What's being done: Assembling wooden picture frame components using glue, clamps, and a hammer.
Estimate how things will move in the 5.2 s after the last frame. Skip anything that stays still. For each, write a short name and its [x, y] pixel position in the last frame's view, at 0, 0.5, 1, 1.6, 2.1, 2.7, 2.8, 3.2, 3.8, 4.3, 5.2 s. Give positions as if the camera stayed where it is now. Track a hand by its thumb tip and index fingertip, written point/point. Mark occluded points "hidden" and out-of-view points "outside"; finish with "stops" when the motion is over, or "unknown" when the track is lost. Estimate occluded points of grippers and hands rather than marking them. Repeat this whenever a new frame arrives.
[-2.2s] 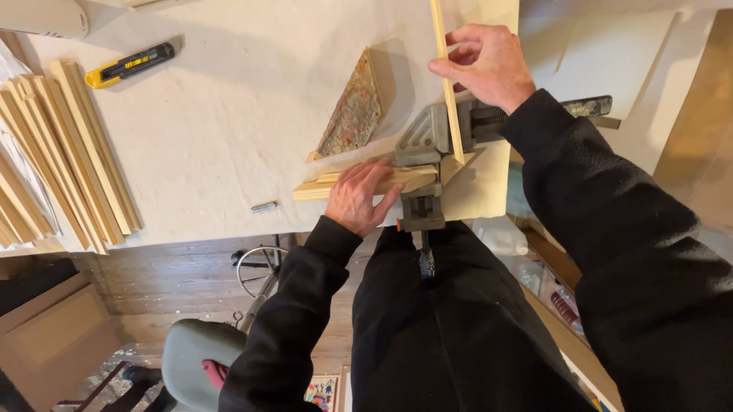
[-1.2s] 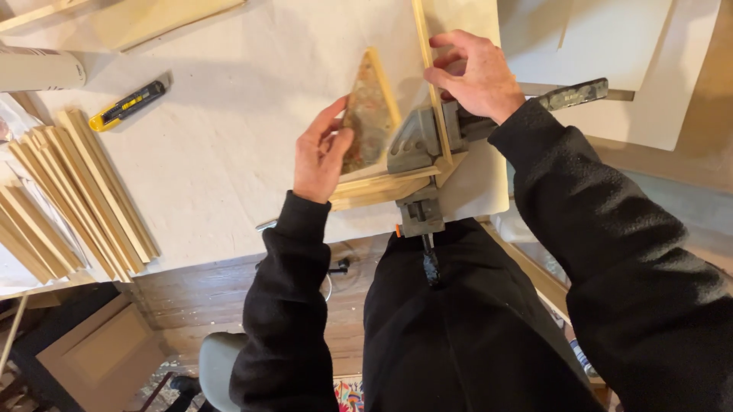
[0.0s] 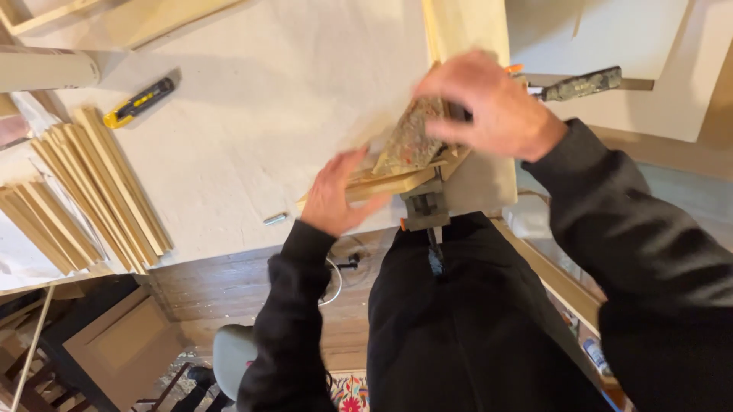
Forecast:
paint-stained triangular block: [412, 137] [411, 147] [403, 145] [400, 144] [406, 127] [415, 121] [410, 124] [410, 118] [411, 124] [411, 123] [422, 118]
short thin wooden strip: [378, 175] [366, 181] [363, 189] [349, 195] [341, 194] [342, 189] [340, 192] [338, 188] [340, 191] [339, 190] [362, 181]
thick mitred wooden piece: [384, 188] [378, 188] [373, 189] [376, 191] [386, 186] [396, 180] [394, 182] [392, 179] [393, 182] [395, 179] [389, 189]
black clamp screw handle: [436, 259] [436, 259] [436, 259] [436, 259] [436, 259] [438, 267] [435, 271] [430, 269] [427, 270] stops
left hand: [378, 186]/[359, 140] [344, 202]/[360, 171] [337, 213]/[345, 184] [383, 205]/[407, 187] [404, 203]/[415, 184] [401, 199]/[418, 182] [400, 201]/[419, 185] [401, 203]/[418, 184] [399, 199]/[415, 185] [399, 197]/[415, 185] [439, 196]/[450, 154]
right hand: [430, 109]/[425, 69] [438, 170]/[382, 154] [421, 167]/[398, 149] [413, 165]/[398, 150] [436, 162]/[433, 149] [443, 262]/[431, 272] [445, 258]/[425, 258] [443, 261]/[417, 265] [435, 267]/[416, 276] [437, 269]/[416, 264] [438, 43]/[447, 5]

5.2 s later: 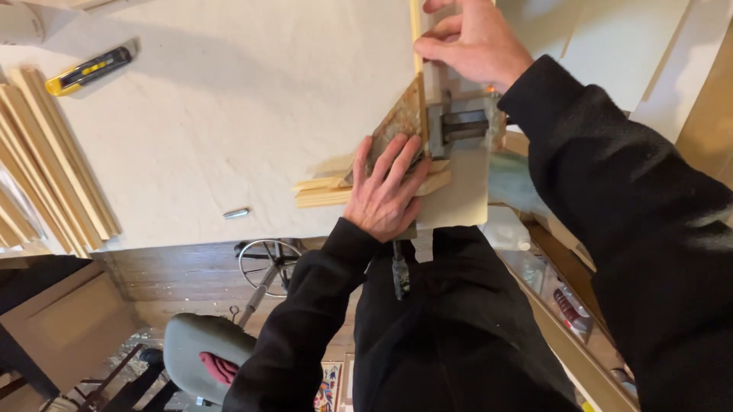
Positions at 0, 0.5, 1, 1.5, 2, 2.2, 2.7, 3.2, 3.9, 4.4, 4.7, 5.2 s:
paint-stained triangular block: [401, 122] [397, 128] [393, 127] [398, 123] [395, 127] [395, 125] [393, 123] [392, 118] [403, 103] [375, 123] [374, 147] [374, 147]
short thin wooden strip: [332, 183] [331, 182] [324, 183] [329, 179] [326, 184] [324, 182] [323, 184] [327, 184] [369, 177] [402, 172] [355, 189] [359, 188]
thick mitred wooden piece: [364, 192] [362, 195] [355, 193] [359, 188] [357, 193] [355, 191] [353, 192] [356, 192] [429, 168] [398, 181] [360, 198] [356, 203]
black clamp screw handle: hidden hidden [536, 121] [549, 118] [540, 121] [545, 123] [540, 119] [527, 111] [551, 85] hidden hidden hidden
left hand: [414, 202]/[426, 160] [413, 196]/[422, 164] [411, 206]/[420, 168] [411, 205]/[421, 168] [409, 204]/[420, 168] [409, 204]/[421, 168] [408, 200]/[417, 169] [408, 195]/[419, 167] [412, 184]/[420, 148] [392, 188]/[403, 148] [303, 190]/[314, 170] [308, 201]/[322, 186]
right hand: [418, 47]/[429, 9] [415, 53]/[426, 28] [541, 140]/[541, 113] [549, 135]/[547, 109] [547, 129]/[544, 113] [549, 104]/[550, 124] [545, 121]/[535, 127] [519, 119]/[536, 119] [425, 259]/[406, 280] [353, 222]/[407, 188] [358, 222]/[413, 189] [367, 222]/[402, 194]

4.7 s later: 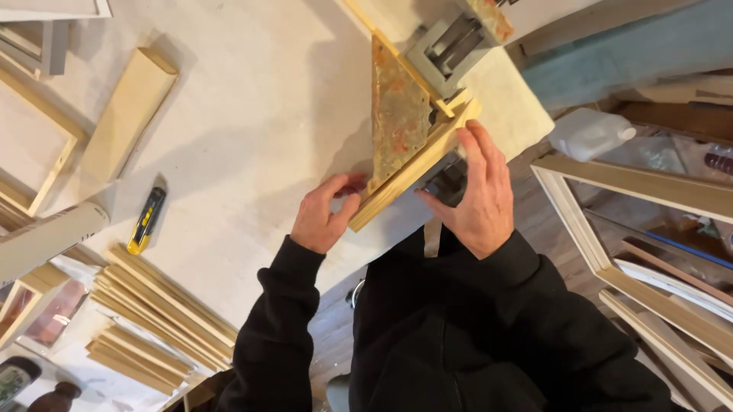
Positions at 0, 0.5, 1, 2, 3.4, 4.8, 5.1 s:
paint-stained triangular block: [397, 112] [397, 112] [397, 112] [397, 112] [379, 92] [391, 98] [388, 103]
short thin wooden strip: [403, 164] [407, 160] [407, 161] [406, 163] [447, 119] [401, 232] [396, 238]
thick mitred wooden piece: [412, 169] [410, 178] [408, 182] [400, 187] [421, 172] [419, 185] [415, 188]
black clamp screw handle: hidden hidden hidden hidden [508, 207] [527, 226] [511, 228]
left hand: [353, 191]/[353, 166] [363, 200]/[369, 178] [366, 200]/[371, 176] [368, 200]/[371, 178] [424, 176]/[438, 127] [439, 173]/[448, 131] [435, 174]/[444, 134]
right hand: [423, 195]/[465, 128] [433, 190]/[456, 139] [437, 190]/[452, 144] [474, 141]/[492, 115] [462, 112]/[460, 115] [517, 232]/[526, 211] [516, 218]/[497, 224]

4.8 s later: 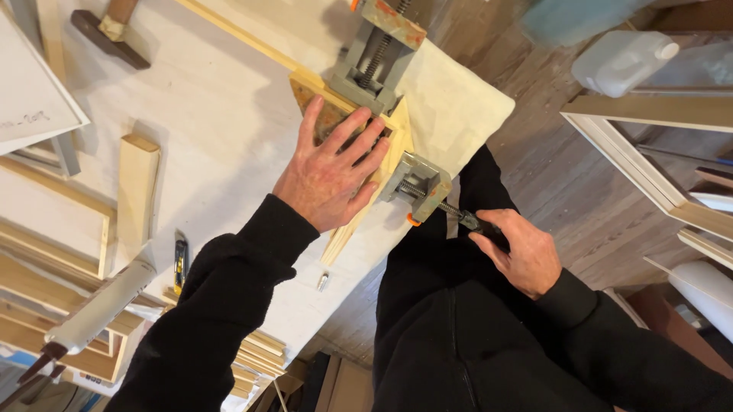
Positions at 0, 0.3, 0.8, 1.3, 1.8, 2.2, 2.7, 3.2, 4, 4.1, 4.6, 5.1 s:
paint-stained triangular block: [323, 110] [319, 115] [320, 117] [320, 113] [244, 142] [244, 142] [244, 142] [244, 142] hidden hidden hidden hidden
short thin wooden strip: [336, 240] [331, 246] [328, 247] [306, 248] [236, 201] [236, 201] [236, 201] [236, 201] hidden hidden hidden hidden
thick mitred wooden piece: [372, 189] [369, 192] [368, 190] [358, 190] [285, 164] stops
black clamp screw handle: [486, 229] [480, 228] [468, 229] [452, 223] [376, 244] stops
small silvery nail tube: [323, 280] [323, 280] [323, 280] [323, 280] [323, 280] [261, 232] [301, 276] [344, 292] [355, 357] [353, 365] [377, 387] [378, 376]
left hand: [378, 180]/[385, 138] [374, 182]/[381, 141] [371, 187]/[378, 146] [367, 186]/[375, 148] [250, 261]/[226, 250] [265, 237]/[256, 232] [271, 305]/[274, 294] [317, 320]/[325, 310] [329, 393]/[334, 381] [336, 403]/[340, 391] outside/[360, 408] [362, 406]/[363, 396]
right hand: [474, 236]/[483, 214] [484, 218]/[467, 223] [451, 236]/[466, 219] [434, 236]/[451, 235] [398, 234]/[393, 212] [306, 273]/[300, 260] [260, 307]/[246, 300] [305, 328]/[299, 323] [327, 385]/[333, 372] [310, 391]/[317, 378] outside [327, 384]/[331, 381]

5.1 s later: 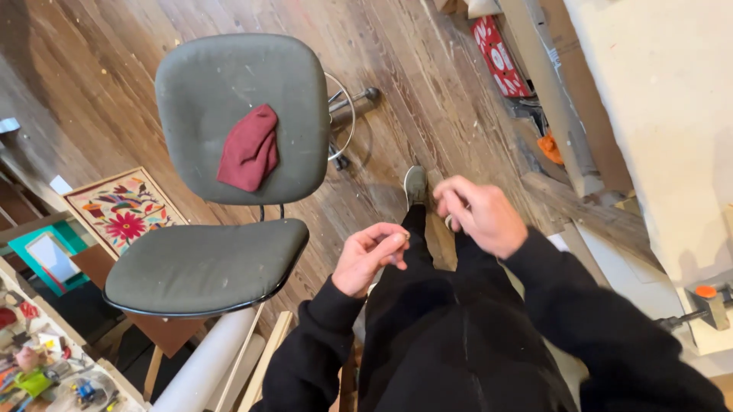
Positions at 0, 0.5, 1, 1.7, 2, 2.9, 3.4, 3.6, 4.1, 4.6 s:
small silvery nail tube: [402, 236] [465, 244] [514, 265] [520, 270] [523, 274] [524, 286] [527, 295] [532, 298] stops
left hand: [396, 239]/[404, 236] [467, 249]/[475, 242] [517, 271]/[524, 261] [526, 279]/[534, 267] [530, 284]/[536, 273] [528, 293]/[536, 284] [531, 301]/[536, 292] [535, 304]/[541, 297] [543, 307]/[551, 299] [553, 311]/[557, 304]
right hand: [447, 199]/[437, 196] [512, 263]/[510, 261] [548, 278]/[556, 265] [558, 282]/[557, 273] [549, 285]/[556, 277] [564, 299]/[569, 283] [560, 311]/[570, 301] [563, 311]/[574, 304] [565, 317]/[574, 304] [562, 317]/[566, 305]

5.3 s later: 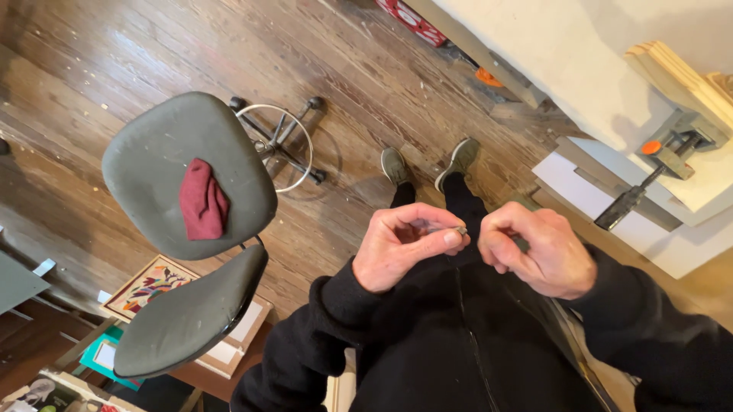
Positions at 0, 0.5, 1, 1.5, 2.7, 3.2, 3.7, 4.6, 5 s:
small silvery nail tube: [452, 230] [487, 230] [611, 230] hidden [546, 26] stops
left hand: [450, 239]/[458, 227] [481, 236]/[488, 225] [613, 238]/[611, 230] [694, 220]/[691, 224] outside outside outside outside outside
right hand: [488, 236]/[490, 234] [511, 243]/[509, 224] [633, 241]/[644, 222] [731, 218]/outside outside unknown

